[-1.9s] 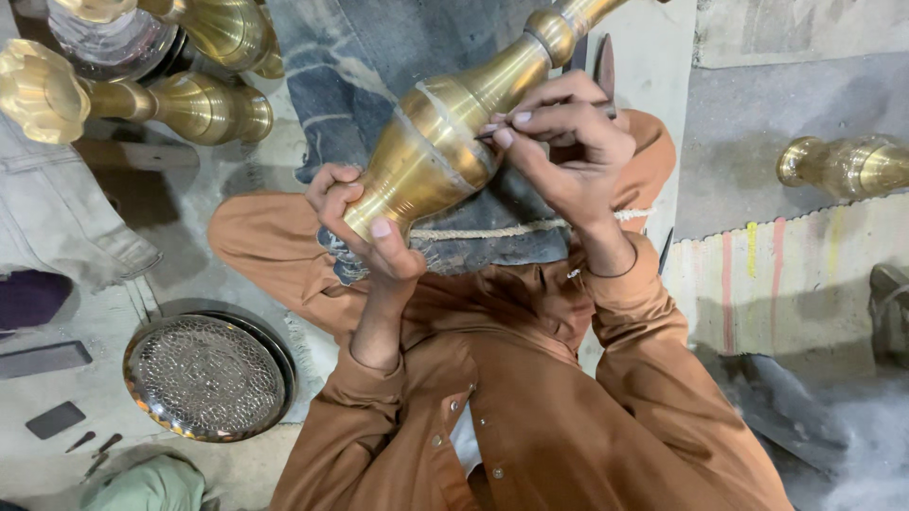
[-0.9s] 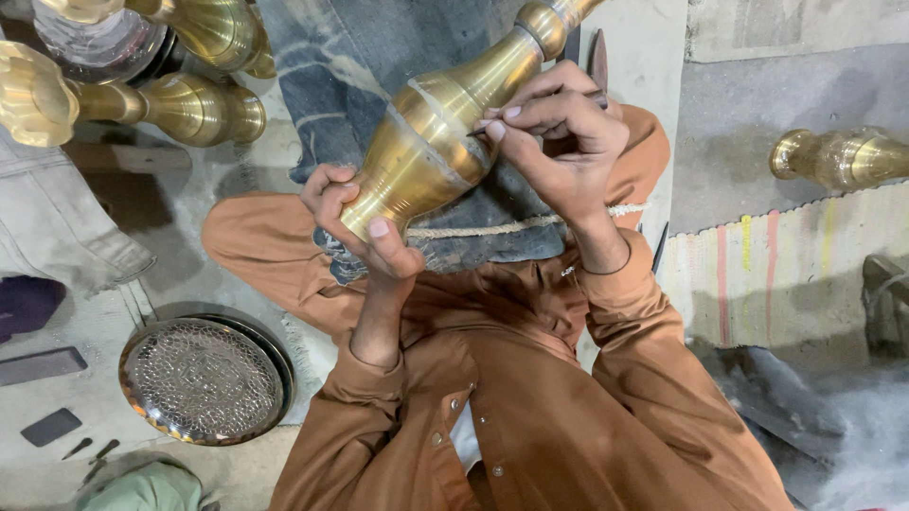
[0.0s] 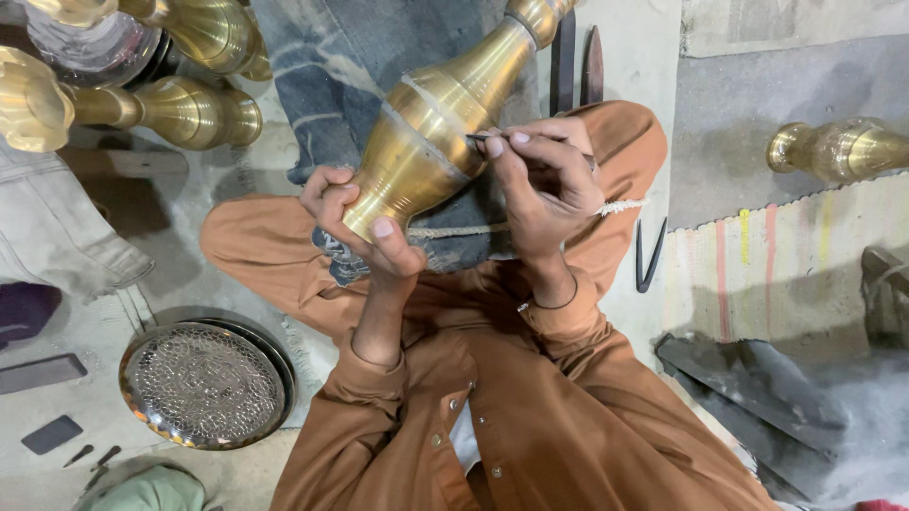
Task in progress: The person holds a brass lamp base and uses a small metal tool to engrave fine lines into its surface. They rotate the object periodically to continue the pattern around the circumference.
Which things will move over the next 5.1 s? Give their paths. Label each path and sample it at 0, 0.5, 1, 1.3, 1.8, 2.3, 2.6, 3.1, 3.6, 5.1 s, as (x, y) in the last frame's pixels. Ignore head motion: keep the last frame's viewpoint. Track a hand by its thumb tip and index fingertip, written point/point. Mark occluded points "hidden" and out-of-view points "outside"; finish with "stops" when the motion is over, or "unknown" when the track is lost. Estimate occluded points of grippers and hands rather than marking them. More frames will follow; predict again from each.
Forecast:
banded brass lamp base: (445, 106) (443, 106) (442, 105) (443, 105) (442, 103) (442, 104) (441, 101) (446, 91) (458, 133) (456, 117)
small metal engraving tool: (523, 142) (521, 143) (519, 148) (518, 161) (515, 167) (506, 183) (507, 177) (548, 118) (570, 85) (558, 75)
left hand: (388, 217)/(355, 185) (387, 218)/(355, 185) (387, 215)/(353, 184) (386, 215)/(354, 185) (384, 213)/(352, 183) (386, 215)/(351, 183) (384, 211)/(353, 181) (382, 183)/(328, 138) (328, 144)/(332, 96) (318, 129)/(328, 81)
right hand: (496, 142)/(514, 138) (498, 139)/(514, 141) (494, 146)/(511, 148) (489, 152)/(507, 158) (481, 160)/(504, 162) (473, 173)/(493, 177) (472, 166)/(492, 170) (533, 126)/(549, 119) (547, 86)/(566, 86) (514, 103)/(521, 80)

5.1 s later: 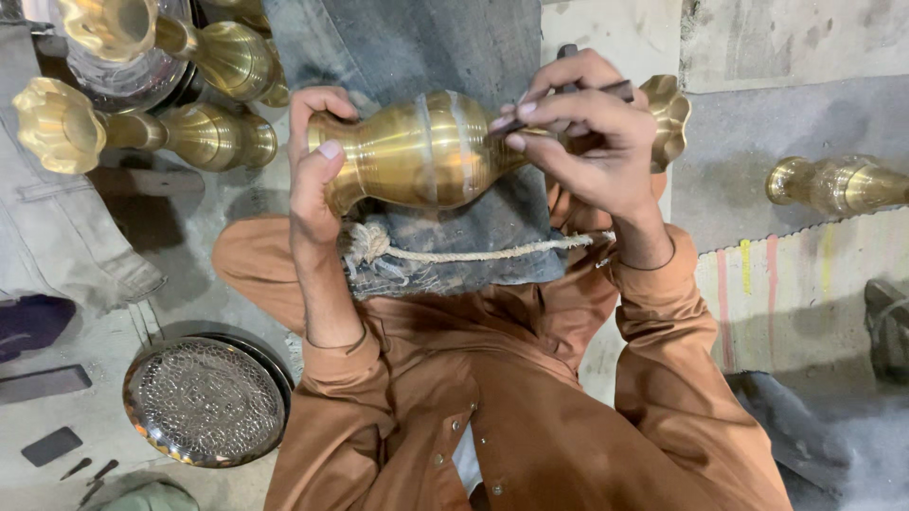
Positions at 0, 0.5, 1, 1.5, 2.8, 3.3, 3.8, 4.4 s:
small metal engraving tool: (561, 111) (520, 107) (512, 101) (514, 101) (518, 109) (520, 109) (519, 108) (538, 144)
left hand: (331, 156)/(342, 111) (337, 168)/(347, 120) (338, 169)/(349, 121) (336, 168)/(347, 119) (330, 165)/(343, 122) (329, 166)/(342, 126) (328, 165)/(339, 129) (348, 216)/(344, 182)
right hand: (519, 135)/(525, 114) (488, 145)/(491, 132) (479, 140)/(488, 131) (484, 146)/(491, 138) (487, 145)/(493, 138) (499, 151)/(496, 143) (496, 146)/(497, 140) (497, 162)/(511, 148)

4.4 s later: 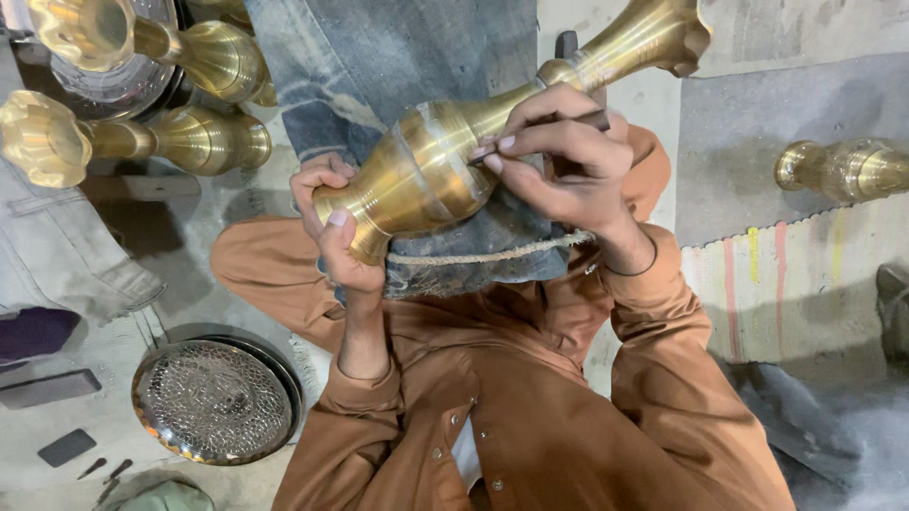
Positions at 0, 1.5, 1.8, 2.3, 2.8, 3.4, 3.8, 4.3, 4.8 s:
banded brass lamp base: (450, 148) (451, 151) (447, 148) (441, 140) (442, 140) (441, 140) (440, 138) (434, 132) (435, 131)
small metal engraving tool: (537, 138) (534, 128) (531, 126) (528, 157) (529, 156) (529, 163) (526, 163) (518, 166) (516, 160)
right hand: (495, 157)/(509, 143) (492, 160)/(499, 153) (491, 150)/(502, 142) (486, 161)/(504, 157) stops

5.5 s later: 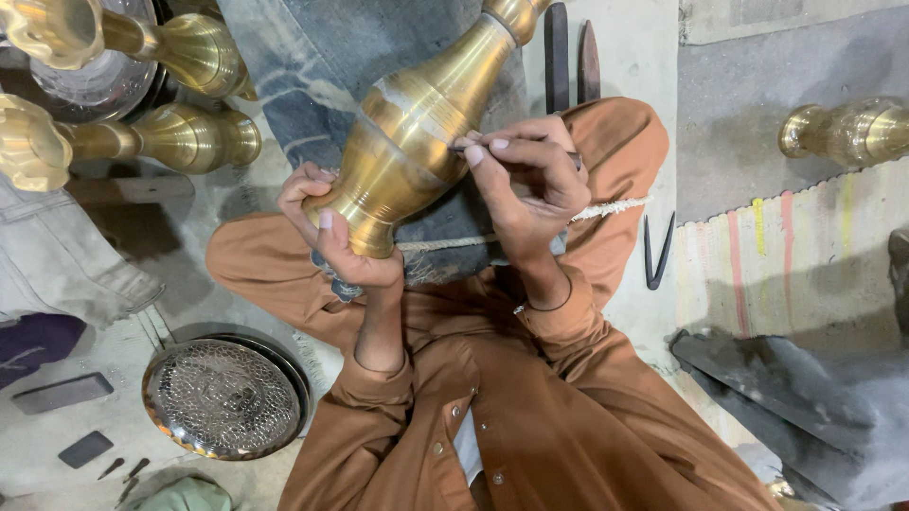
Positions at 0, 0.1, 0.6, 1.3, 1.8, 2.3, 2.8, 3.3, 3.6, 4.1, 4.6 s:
banded brass lamp base: (423, 115) (423, 115) (424, 113) (424, 113) (426, 112) (425, 110) (426, 109) (427, 110) (428, 108) (443, 97) (453, 99)
small metal engraving tool: (511, 150) (511, 159) (510, 167) (509, 171) (498, 194) (500, 184) (498, 186) (497, 190) (497, 187) (562, 141) (573, 116)
left hand: (330, 213)/(326, 181) (332, 216)/(324, 182) (332, 213)/(328, 181) (332, 214)/(327, 182) (338, 212)/(328, 182) (339, 213)/(329, 182) (341, 211)/(333, 181) (343, 209)/(332, 180) (346, 207)/(335, 178) (330, 172)/(325, 135) (322, 135)/(323, 95)
right hand: (476, 148)/(495, 149) (474, 153)/(494, 153) (472, 159)/(495, 158) (469, 163)/(491, 164) (456, 180)/(478, 186) (459, 173)/(483, 175) (459, 175)/(482, 177) (458, 182)/(476, 186) (458, 179)/(476, 182) (536, 152)/(558, 143) (545, 128)/(572, 99)

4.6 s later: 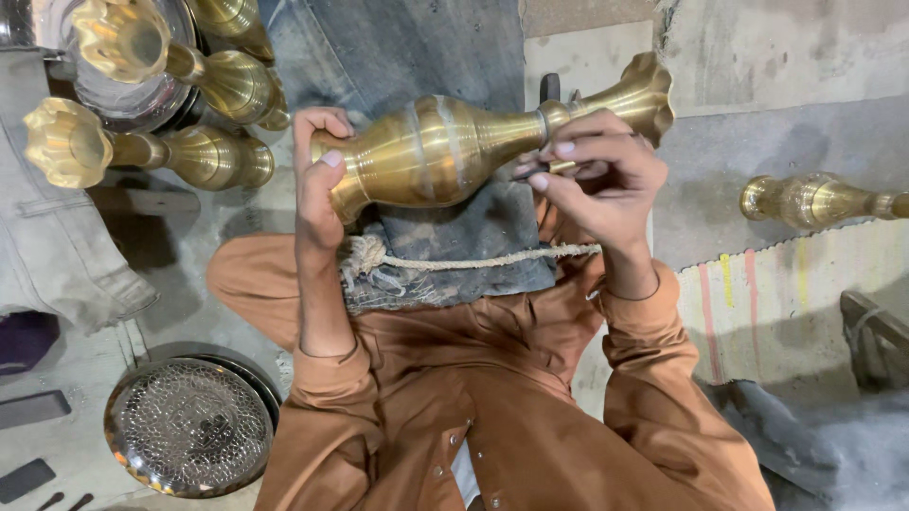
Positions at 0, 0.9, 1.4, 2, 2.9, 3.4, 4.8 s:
banded brass lamp base: (457, 145) (449, 162) stops
small metal engraving tool: (564, 166) (484, 93) (484, 94) (484, 95) (496, 108) (496, 107) (517, 130)
left hand: (335, 165)/(339, 131) (344, 175)/(351, 139) (341, 174)/(349, 141) (340, 175)/(347, 143) (333, 175)/(343, 144) (332, 171)/(342, 140) (353, 224)/(346, 192)
right hand: (539, 175)/(564, 151) (466, 142)/(467, 125) (463, 145)/(472, 130) (462, 142)/(468, 129) (471, 149)/(477, 140) (473, 149)/(481, 140) (480, 157)/(489, 149)

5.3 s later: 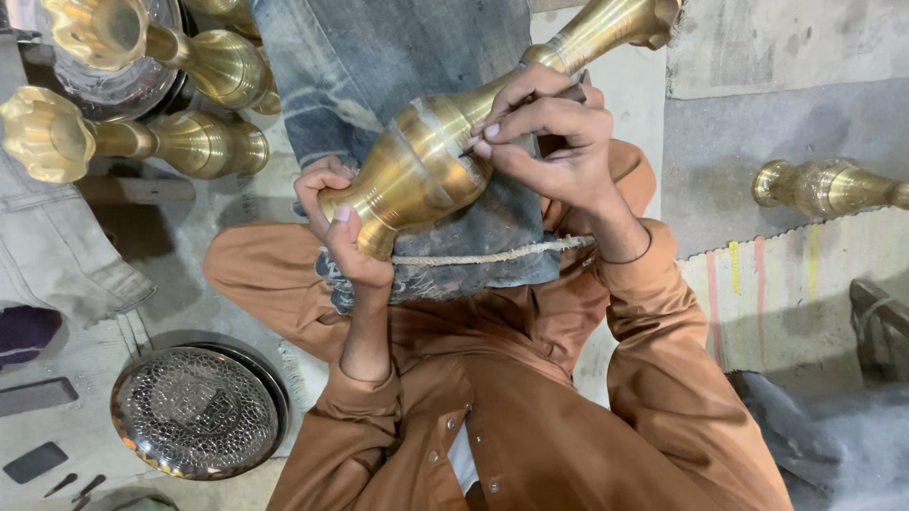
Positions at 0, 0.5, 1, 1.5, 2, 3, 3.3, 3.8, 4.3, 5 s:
small metal engraving tool: (521, 119) (524, 133) (520, 163) (521, 160) (522, 162) (520, 170) (518, 183) (514, 188) (510, 192) (504, 199)
right hand: (482, 144)/(493, 138) (495, 145)/(518, 103) (486, 161)/(503, 157) (489, 156)/(506, 155) (489, 158)/(509, 156) (490, 164)/(508, 165) (483, 171)/(501, 173) (479, 177)/(501, 179) (473, 181)/(495, 183) (465, 188)/(486, 191)

